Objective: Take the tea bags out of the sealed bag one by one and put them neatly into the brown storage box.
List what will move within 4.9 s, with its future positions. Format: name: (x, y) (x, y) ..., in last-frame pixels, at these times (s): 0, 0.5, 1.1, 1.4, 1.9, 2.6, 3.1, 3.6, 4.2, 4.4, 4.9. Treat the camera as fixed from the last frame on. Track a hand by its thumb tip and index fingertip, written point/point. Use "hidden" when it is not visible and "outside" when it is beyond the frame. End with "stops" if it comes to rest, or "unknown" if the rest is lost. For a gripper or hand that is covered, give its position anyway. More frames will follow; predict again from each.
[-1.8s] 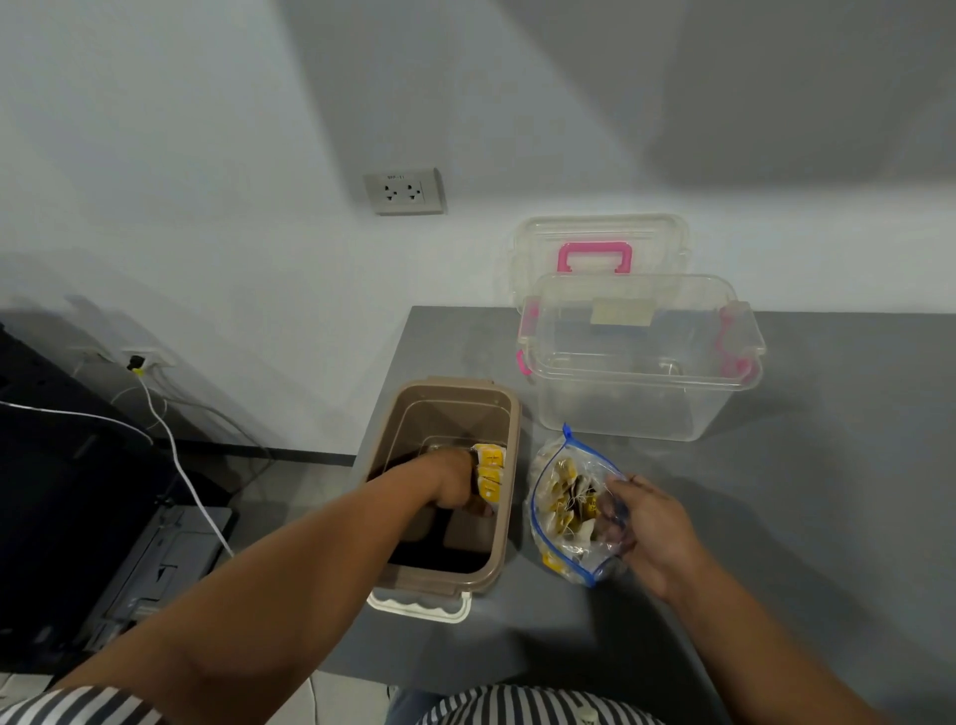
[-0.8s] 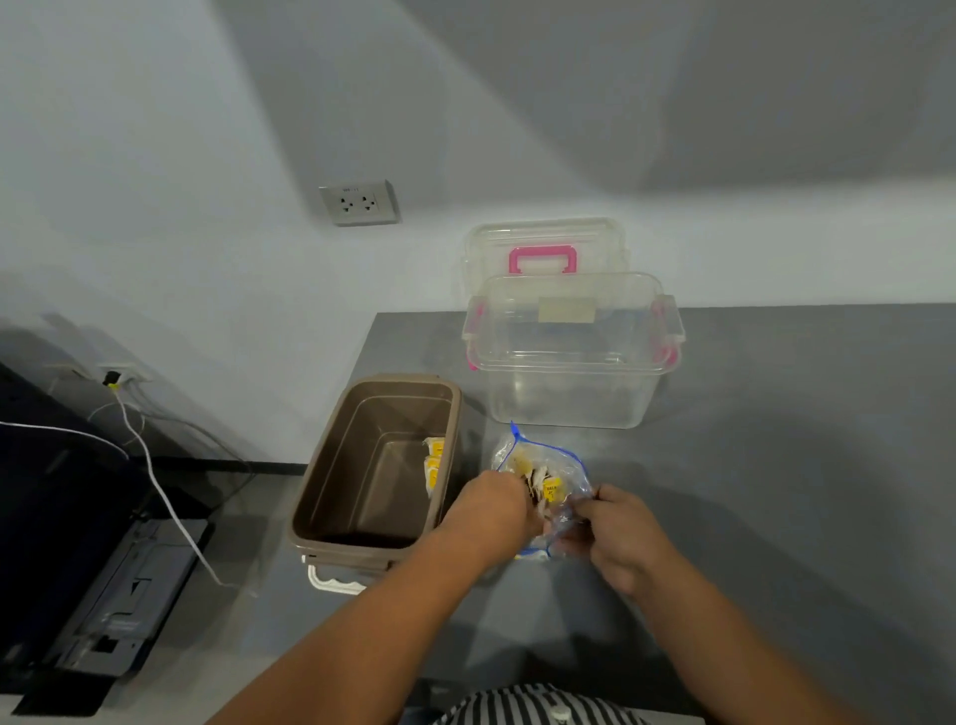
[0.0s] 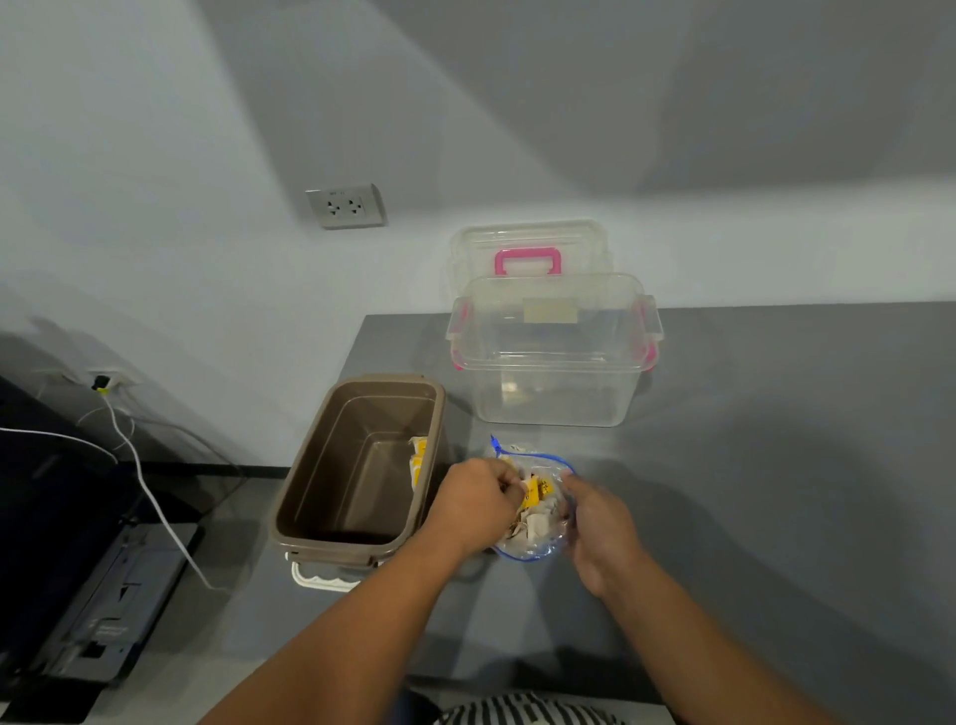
clear zip bag with blue seal: (533, 504) (519, 497) (499, 496) (493, 494) (489, 497) (493, 496) (489, 497) (513, 505) (508, 510) (501, 507) (495, 487)
yellow-tagged tea bag: (535, 492) (469, 407) (405, 484) (413, 491) (418, 492) (421, 487) (409, 486) stops
yellow-tagged tea bag: hidden hidden hidden hidden hidden hidden hidden hidden (502, 500) (500, 483) (367, 429)
left hand: (520, 480)/(524, 491) (460, 410)/(457, 412) (392, 481)/(392, 481) (396, 485)/(408, 481) (393, 482)/(396, 483) (394, 498)/(395, 508) (430, 429)/(416, 438) (500, 501)/(480, 508) (499, 476)/(517, 487) (495, 469)/(505, 469) (376, 428)/(373, 424)
right hand: (557, 483)/(541, 491) (548, 478)/(544, 489) (534, 479)/(526, 489) (532, 479)/(523, 490) (526, 484)/(516, 495) (527, 487)/(521, 493) (525, 476)/(516, 490) (538, 487)/(526, 495) (539, 481)/(530, 494) (533, 477)/(530, 492) (524, 468)/(514, 475)

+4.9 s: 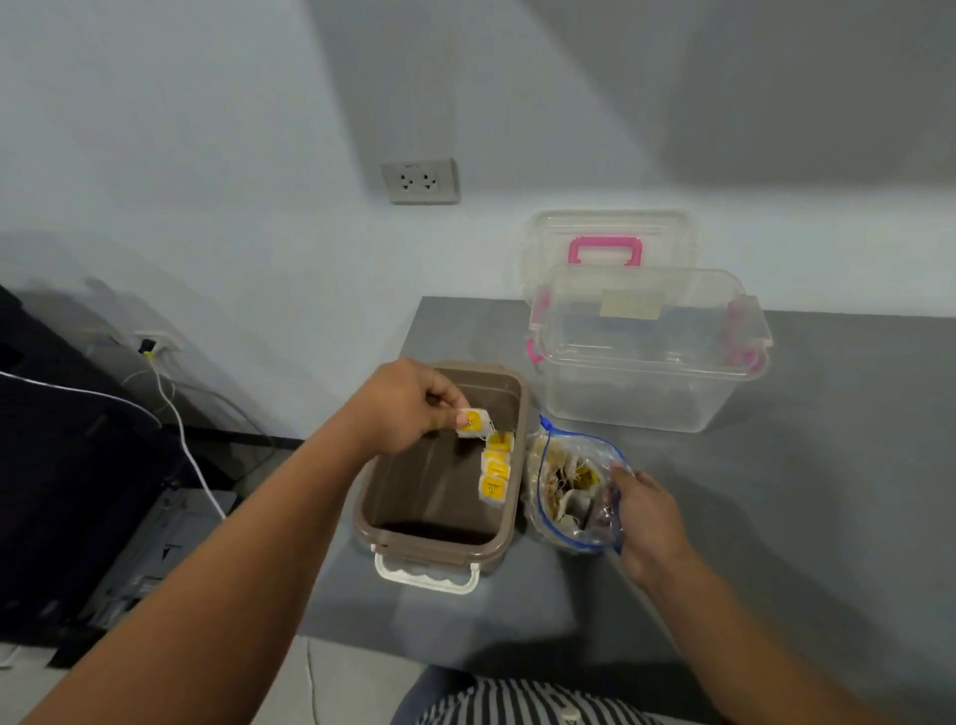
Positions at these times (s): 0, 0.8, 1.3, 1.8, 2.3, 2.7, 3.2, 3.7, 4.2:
clear zip bag with blue seal: (575, 489) (574, 490) (575, 490) (574, 490) (573, 490) (573, 497) (584, 512) stops
yellow-tagged tea bag: (474, 423) (490, 501) (488, 496) (492, 490) (488, 499) (489, 508) stops
left hand: (467, 420)/(464, 416) (489, 493)/(474, 478) (482, 514)/(468, 498) (485, 507)/(482, 497) (488, 487)/(466, 486) (564, 438)/(553, 435) (569, 489)/(565, 495) (569, 495)/(569, 499) (592, 469)/(589, 472)
right hand: (608, 471)/(597, 478) (611, 471)/(594, 475) (612, 472)/(594, 476) (610, 475)/(594, 476) (611, 473)/(593, 477) (605, 474)/(590, 484) (615, 489)/(600, 501) (621, 487)/(607, 500) (620, 484)/(608, 497)

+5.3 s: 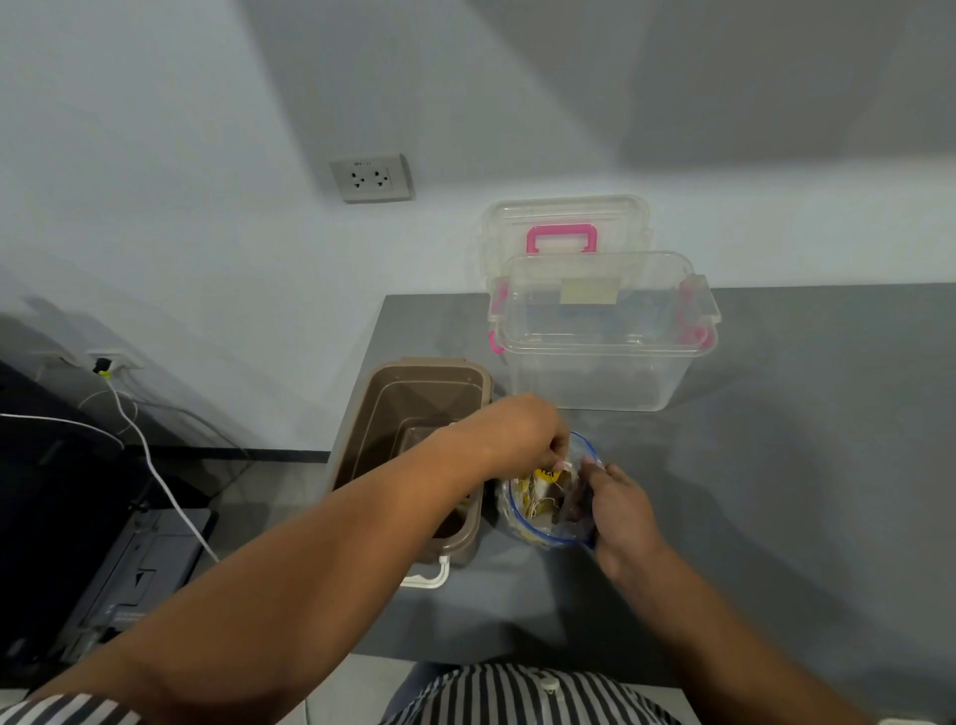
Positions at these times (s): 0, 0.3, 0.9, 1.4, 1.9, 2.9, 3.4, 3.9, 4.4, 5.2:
clear zip bag with blue seal: (547, 493) (548, 493) (544, 479) (544, 474) (546, 473) (544, 475) (545, 476) (542, 475) (541, 479) (554, 505)
yellow-tagged tea bag: (550, 474) (548, 475) (513, 394) (422, 496) (458, 503) (457, 505) (463, 489) (462, 494) stops
left hand: (559, 458)/(557, 457) (539, 457)/(550, 462) (499, 382)/(502, 378) (416, 471)/(421, 481) (448, 488)/(458, 487) (436, 521)/(438, 498) (462, 508)/(456, 492) (443, 510)/(434, 508) (474, 412)/(462, 419) (541, 476)/(541, 476)
right hand: (580, 465)/(568, 480) (581, 467)/(579, 480) (574, 461)/(560, 468) (574, 455)/(563, 459) (575, 455)/(559, 457) (576, 457)/(560, 459) (577, 458)/(562, 458) (575, 457)/(560, 457) (569, 464)/(557, 468) (583, 476)/(569, 486)

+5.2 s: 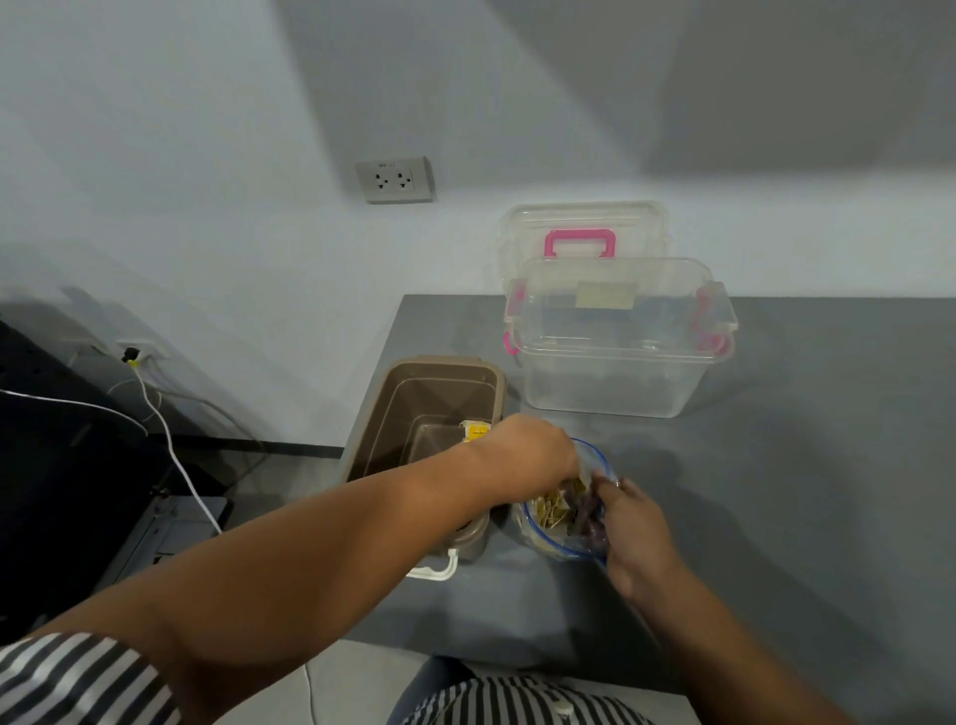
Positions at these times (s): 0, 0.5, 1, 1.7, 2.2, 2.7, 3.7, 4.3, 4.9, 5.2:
clear zip bag with blue seal: (563, 505) (562, 492) (550, 478) (554, 472) (552, 472) (550, 482) (557, 488) (546, 473) (551, 486) (552, 490)
yellow-tagged tea bag: (581, 474) (554, 432) (443, 464) (470, 504) stops
yellow-tagged tea bag: hidden hidden hidden hidden hidden hidden hidden (490, 393) (432, 508) (462, 499)
left hand: (551, 476)/(551, 477) (542, 427)/(545, 423) (435, 453)/(436, 451) (458, 488)/(468, 486) (460, 490)/(461, 481) (530, 445)/(537, 438) (550, 462)/(551, 470) (485, 381)/(487, 382) (438, 493)/(436, 499) (452, 492)/(456, 486)
right hand: (594, 478)/(579, 487) (599, 471)/(582, 480) (578, 459)/(570, 468) (582, 455)/(574, 467) (580, 453)/(570, 470) (571, 454)/(560, 475) (589, 457)/(567, 462) (576, 459)/(565, 469) (580, 479)/(565, 486) (579, 485)/(564, 484)

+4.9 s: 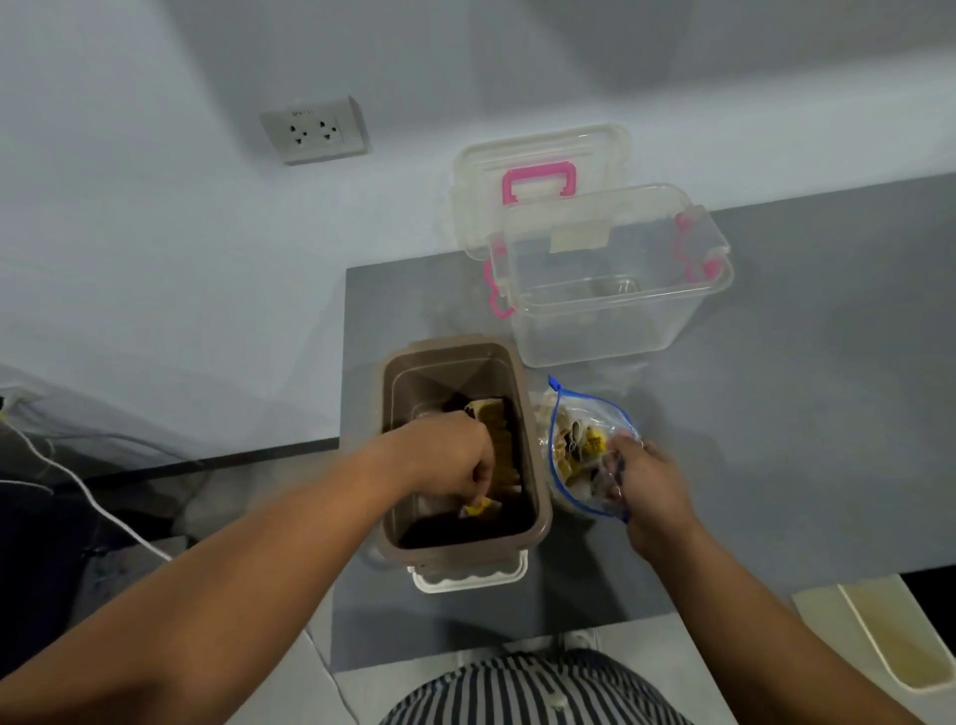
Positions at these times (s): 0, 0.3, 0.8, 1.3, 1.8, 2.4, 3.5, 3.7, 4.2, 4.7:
clear zip bag with blue seal: (587, 450) (586, 453) (585, 449) (587, 448) (629, 447) (641, 440) (589, 423) stops
yellow-tagged tea bag: (480, 507) (501, 486) (503, 488) (512, 496) stops
yellow-tagged tea bag: hidden hidden hidden hidden hidden hidden (504, 431) (493, 488) (507, 498) (513, 500)
left hand: (481, 489)/(480, 496) (488, 482)/(489, 474) (487, 484)/(487, 474) (512, 413)/(495, 420) (635, 445)/(644, 444) (626, 449)/(629, 459) (486, 428)/(491, 424) (484, 480)/(488, 479) (493, 494)/(499, 495) (497, 502)/(501, 497)
right hand: (614, 436)/(603, 447) (612, 441)/(597, 444) (609, 437)/(593, 439) (622, 425)/(612, 445) (646, 411)/(634, 427) (653, 403)/(652, 426) (619, 397)/(613, 407) (615, 398)/(609, 406) (617, 404)/(613, 419) (620, 408)/(612, 424)

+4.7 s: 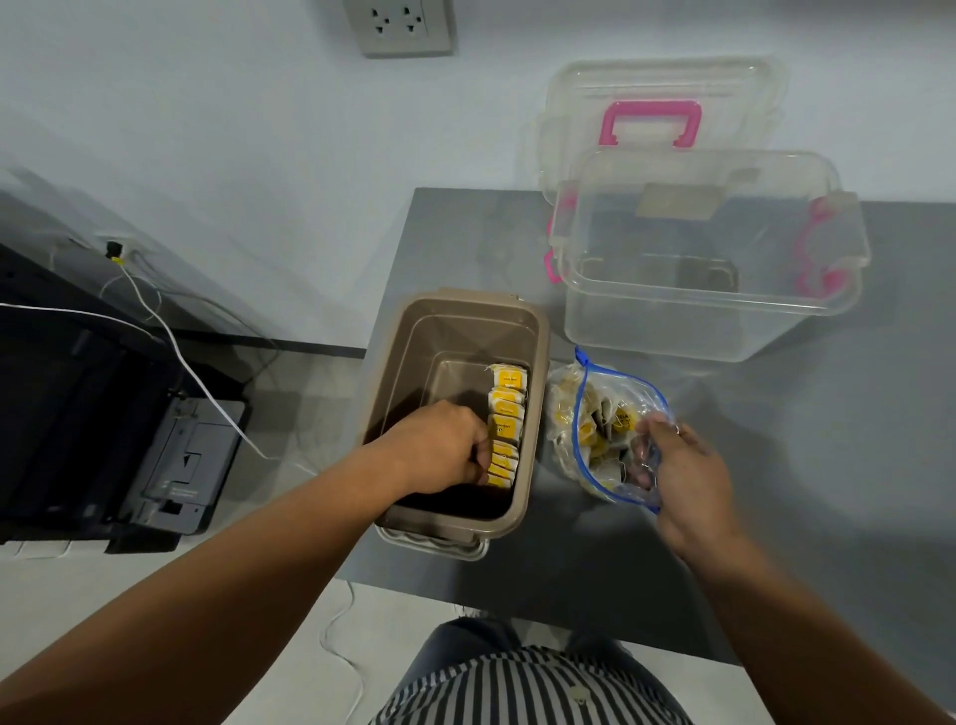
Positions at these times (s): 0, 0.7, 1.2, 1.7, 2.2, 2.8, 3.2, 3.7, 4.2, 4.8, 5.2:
clear zip bag with blue seal: (608, 429) (608, 456) (622, 460) (634, 465) (623, 455) (605, 437) stops
yellow-tagged tea bag: hidden hidden hidden (650, 447) (628, 435) (464, 418) (465, 490) (472, 485) (477, 479) (485, 478) (497, 480)
left hand: (485, 475)/(490, 472) (628, 413)/(629, 403) (625, 504)/(618, 489) (626, 457)/(614, 464) (625, 412)/(635, 409) (457, 420)/(476, 414) (463, 485)/(476, 493) (480, 481)/(493, 483) (463, 478)/(466, 469) (469, 477)/(468, 477) (489, 470)/(485, 478)
right hand: (652, 417)/(636, 432) (644, 426)/(628, 447) (663, 436)/(641, 440) (664, 439)/(646, 448) (670, 426)/(646, 436) (645, 414)/(635, 434) (644, 417)/(631, 434) stops

